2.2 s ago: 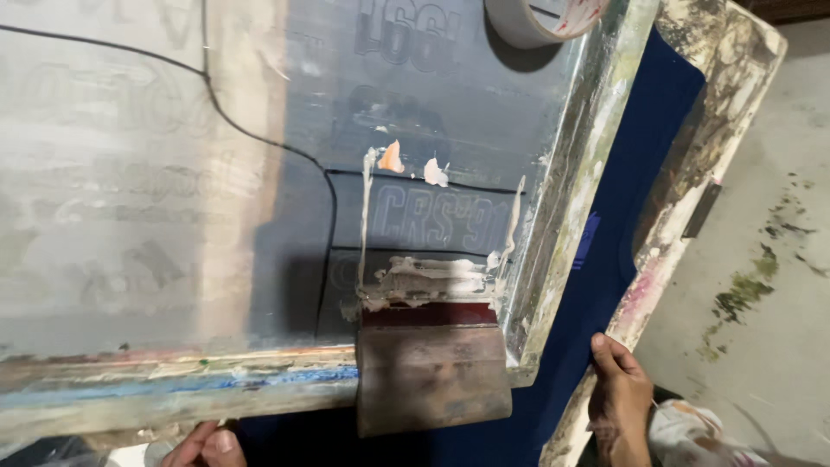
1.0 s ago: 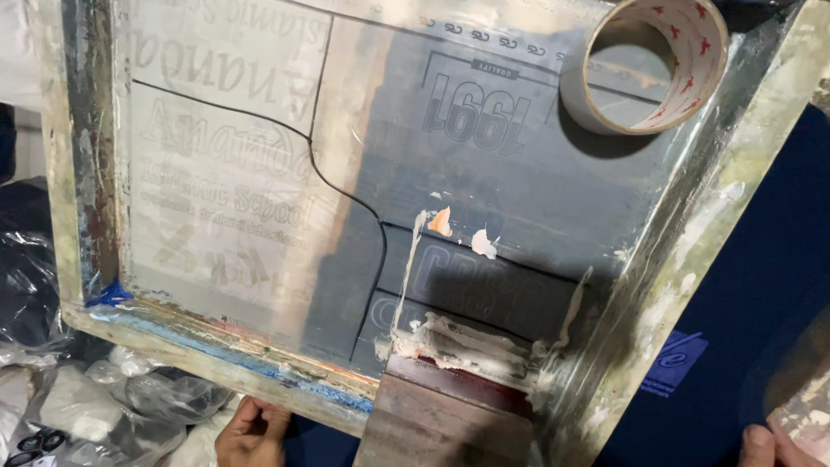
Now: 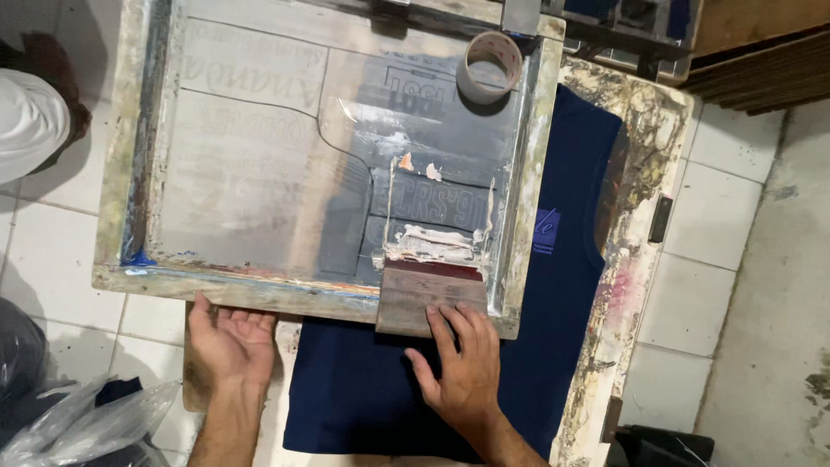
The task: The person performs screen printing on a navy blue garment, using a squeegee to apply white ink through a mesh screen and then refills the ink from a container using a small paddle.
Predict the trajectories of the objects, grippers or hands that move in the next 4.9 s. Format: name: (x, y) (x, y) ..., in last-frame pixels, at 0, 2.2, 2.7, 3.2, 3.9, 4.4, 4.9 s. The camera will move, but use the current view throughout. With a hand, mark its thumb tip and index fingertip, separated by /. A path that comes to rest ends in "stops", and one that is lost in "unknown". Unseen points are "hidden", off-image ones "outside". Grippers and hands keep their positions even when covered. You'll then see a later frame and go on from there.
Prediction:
wooden screen printing frame: (331, 153) (221, 155) stops
navy CRS'91 tank top on a board: (486, 311) outside outside outside outside outside outside
left hand: (202, 297)/(230, 282) outside outside outside unknown

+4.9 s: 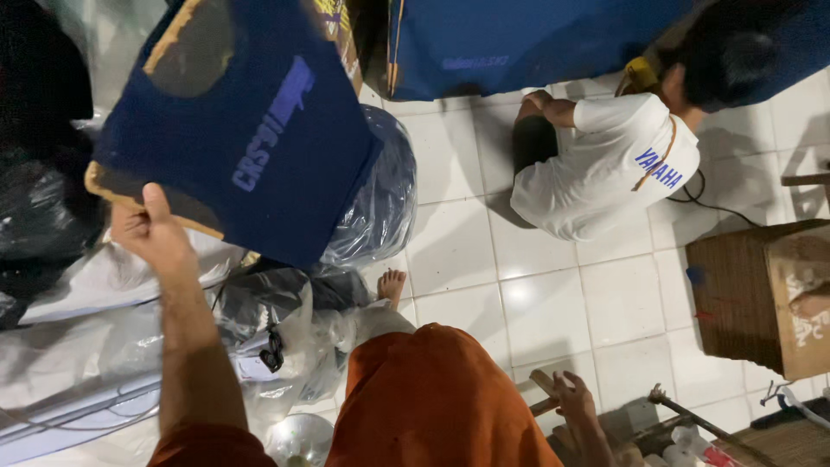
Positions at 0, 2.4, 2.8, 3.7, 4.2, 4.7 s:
navy CRS'91 tank top on a board: (246, 136) (257, 123) (257, 123) hidden hidden hidden

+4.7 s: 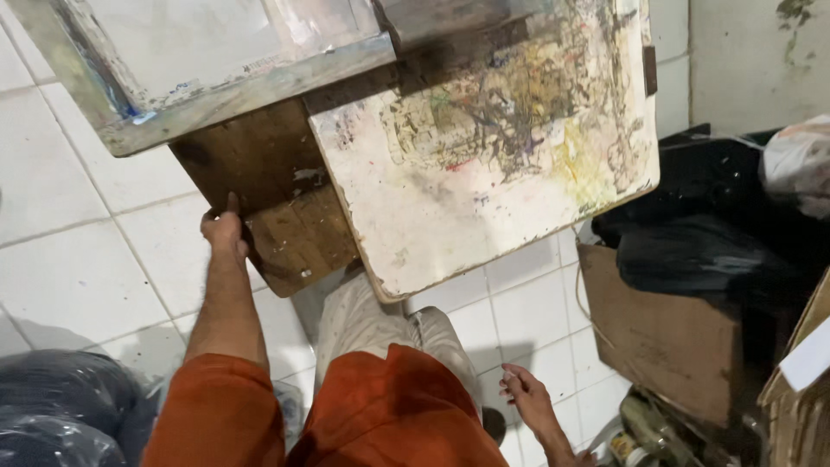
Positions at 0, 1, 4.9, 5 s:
small wooden stool: (272, 195) (205, 227) (253, 206) (253, 206)
left hand: (233, 192)/(224, 202) (291, 230)/(304, 252) (378, 415)/(382, 412) (372, 412)/(378, 410)
right hand: (509, 377)/(502, 367) (567, 324)/(558, 323) (523, 270)/(537, 237) (513, 269)/(523, 234)

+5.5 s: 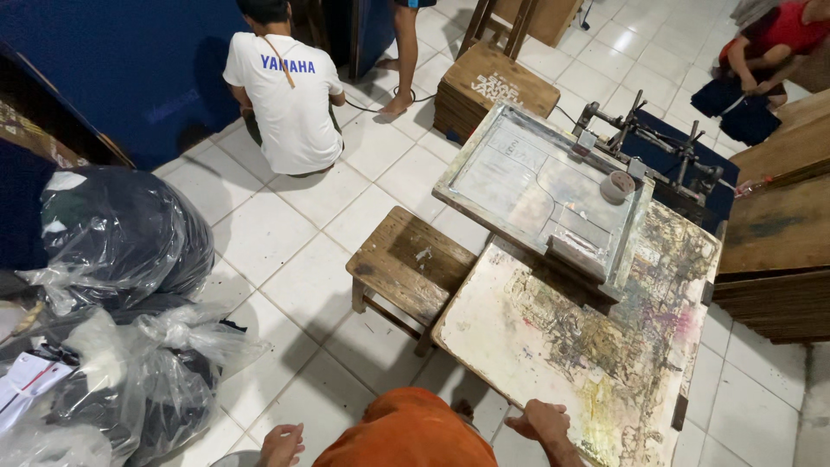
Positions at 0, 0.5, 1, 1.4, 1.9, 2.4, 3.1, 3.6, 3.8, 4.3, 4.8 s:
wooden screen printing frame: (547, 197) (547, 197) (547, 197) (547, 197) (547, 197) (547, 197) (547, 197) (545, 180) (547, 199) stops
white ink jar: hidden hidden hidden hidden hidden hidden hidden hidden hidden (689, 321) (643, 309)
left hand: (302, 422)/(299, 430) (301, 425)/(300, 434) (306, 420)/(303, 427) (346, 354)/(345, 356) (422, 298)/(416, 296) (503, 220)/(477, 217) (498, 224)/(474, 218) (514, 217)/(489, 211) (548, 273)/(543, 256) (687, 330)/(673, 318) (638, 337)/(633, 328)
right hand: (504, 420)/(533, 419) (505, 418)/(531, 417) (511, 420)/(548, 399) (543, 426)/(550, 415) (617, 367)/(623, 360) (582, 271)/(580, 239) (583, 283)/(582, 252) (705, 358)/(716, 355) (759, 462)/(759, 460) (626, 407)/(621, 404) (568, 343)/(581, 316)

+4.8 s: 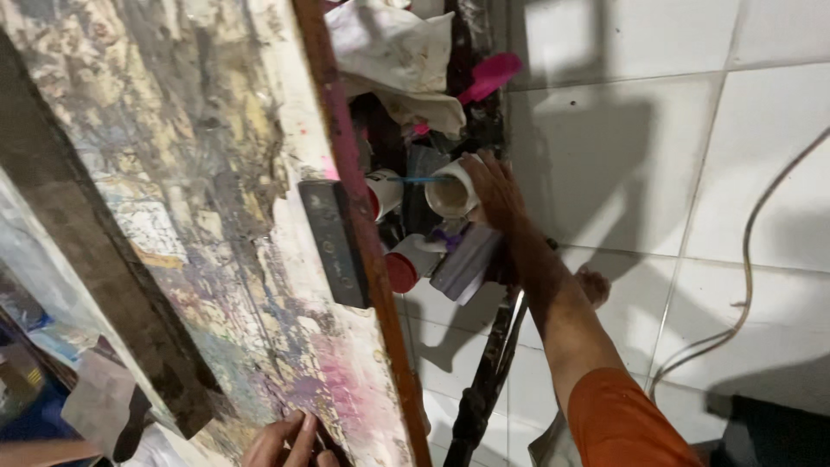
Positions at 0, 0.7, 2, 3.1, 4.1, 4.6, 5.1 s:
white ink jar: (454, 189) hidden outside outside outside outside outside
blue plastic paddle: (415, 179) outside outside outside outside outside outside
left hand: (317, 441)/(313, 412) outside outside outside outside outside outside
right hand: (475, 217)/(463, 160) outside outside outside outside outside outside

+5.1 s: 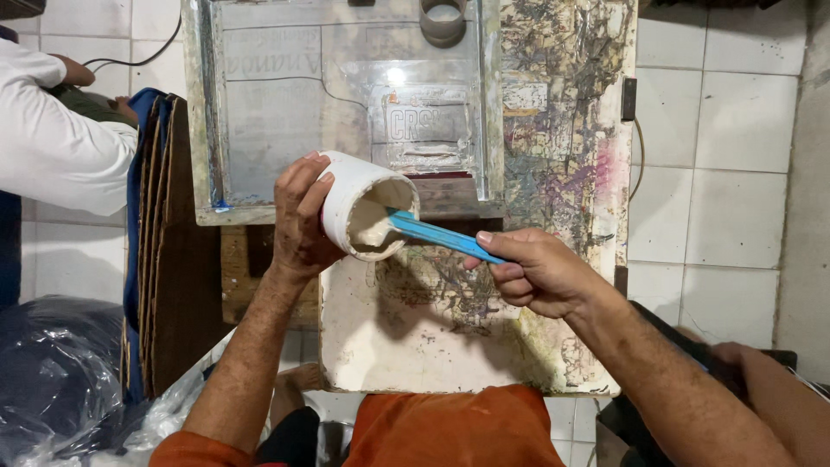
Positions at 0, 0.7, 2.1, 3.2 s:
white ink jar: (363, 205) (358, 197) (356, 155) (356, 145)
blue plastic paddle: (451, 237) (473, 222) (474, 156) (482, 169)
left hand: (380, 222)/(333, 174) (377, 216)/(328, 165) (354, 202)/(343, 120) (350, 191)/(339, 105)
right hand: (484, 234)/(475, 263) (514, 219)/(504, 246) (504, 169)/(508, 181) (515, 193)/(522, 193)

